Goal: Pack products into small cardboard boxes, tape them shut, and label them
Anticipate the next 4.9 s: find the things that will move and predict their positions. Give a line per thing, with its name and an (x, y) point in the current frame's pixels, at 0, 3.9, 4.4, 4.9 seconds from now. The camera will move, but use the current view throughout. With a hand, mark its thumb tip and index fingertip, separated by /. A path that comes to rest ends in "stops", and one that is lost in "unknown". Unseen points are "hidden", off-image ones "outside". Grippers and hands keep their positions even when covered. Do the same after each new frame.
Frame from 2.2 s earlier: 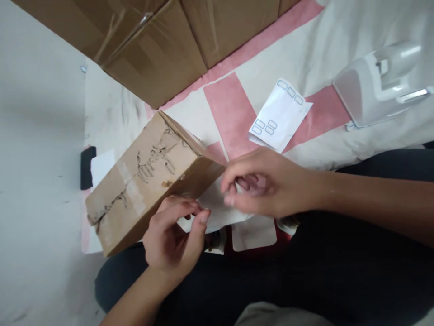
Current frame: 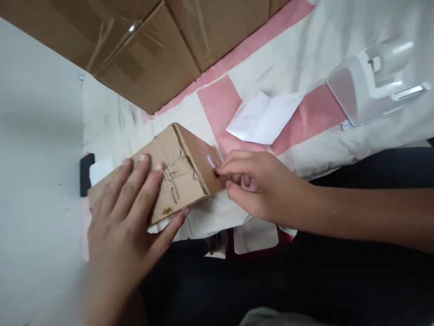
small cardboard box with black scribbles: (166, 177) outside outside outside

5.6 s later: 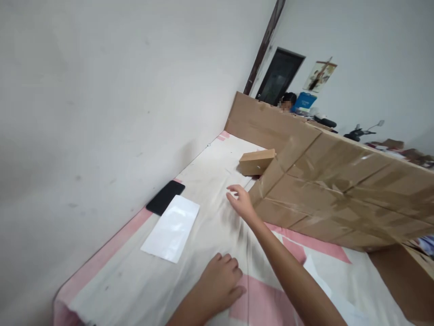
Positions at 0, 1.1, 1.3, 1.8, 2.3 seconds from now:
small plain cardboard box: (256, 162) (259, 159) (252, 153) (238, 149) (245, 157)
left hand: (245, 292)/(236, 284) (256, 169)/(259, 157) (251, 171)/(248, 154) (240, 159)/(225, 153) (229, 154)/(232, 162)
right hand: (228, 193)/(227, 190) (235, 185)/(233, 180) (234, 186)/(229, 178) (235, 183)/(227, 178) (229, 178)/(220, 176)

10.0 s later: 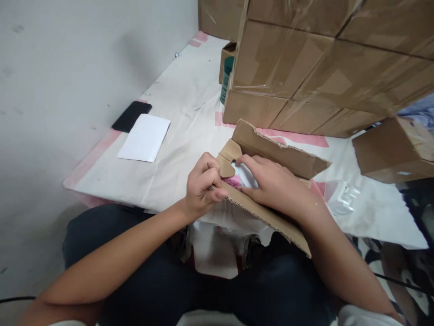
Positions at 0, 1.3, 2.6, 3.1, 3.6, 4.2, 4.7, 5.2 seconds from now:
small plain cardboard box: (268, 181) (267, 183) (261, 192) (241, 187) (238, 179) (233, 168) (204, 170) (204, 170)
left hand: (227, 197)/(217, 191) (221, 165)/(221, 180) (236, 173)/(260, 153) (241, 194)/(265, 180) unknown
right hand: (239, 183)/(238, 168) (254, 196)/(253, 174) (322, 215)/(343, 189) (402, 191)/(395, 191) (403, 194)/(392, 196) (386, 194)/(387, 195) (390, 190)/(387, 192) (409, 192)/(399, 192)

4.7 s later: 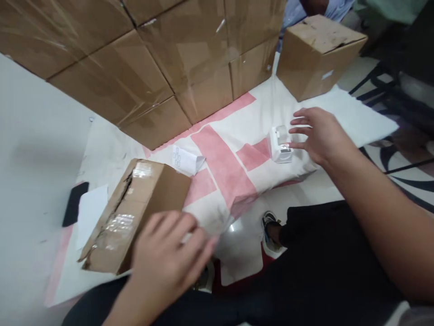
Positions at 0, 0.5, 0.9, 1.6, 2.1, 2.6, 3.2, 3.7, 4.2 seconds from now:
small plain cardboard box: (136, 216) (136, 216) (136, 216) (136, 216) (136, 216) (136, 216) (136, 216) (136, 216) (147, 212)
left hand: (209, 234)/(199, 238) (296, 162)/(293, 117) (297, 161)/(284, 116) (296, 161)/(288, 118) (296, 160)/(288, 120) (290, 161)/(288, 121) (298, 140)/(295, 131) (309, 100)/(300, 115) (119, 227)/(128, 234)
right hand: (297, 114)/(300, 115) (306, 106)/(306, 109) (305, 122)/(306, 118) (292, 157)/(300, 149) (290, 153)/(301, 149) (288, 157)/(299, 156) (313, 142)/(318, 143) (277, 101)/(279, 108) (155, 205)/(143, 185)

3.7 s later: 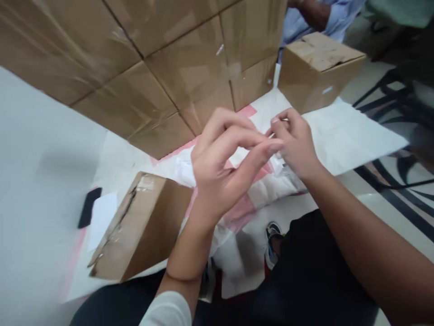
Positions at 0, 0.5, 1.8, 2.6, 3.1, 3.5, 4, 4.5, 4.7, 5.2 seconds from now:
small plain cardboard box: (139, 226) (149, 221) (148, 217) (149, 217) (147, 218) (147, 217) (149, 215) (148, 216) (151, 215) (152, 213)
left hand: (278, 144)/(273, 154) (120, 239)/(128, 245) (131, 205)/(112, 201) (131, 223)/(140, 209) (112, 217)/(118, 209) (115, 215)/(118, 217) (116, 227)/(119, 230) (120, 218)/(119, 216) (135, 220)/(134, 213) (143, 225)/(141, 215)
right hand: (269, 121)/(272, 128) (154, 217)/(145, 197) (160, 212)/(147, 196) (162, 211)/(147, 196) (161, 212)/(147, 195) (167, 209)/(128, 197) (159, 220)/(144, 199) stops

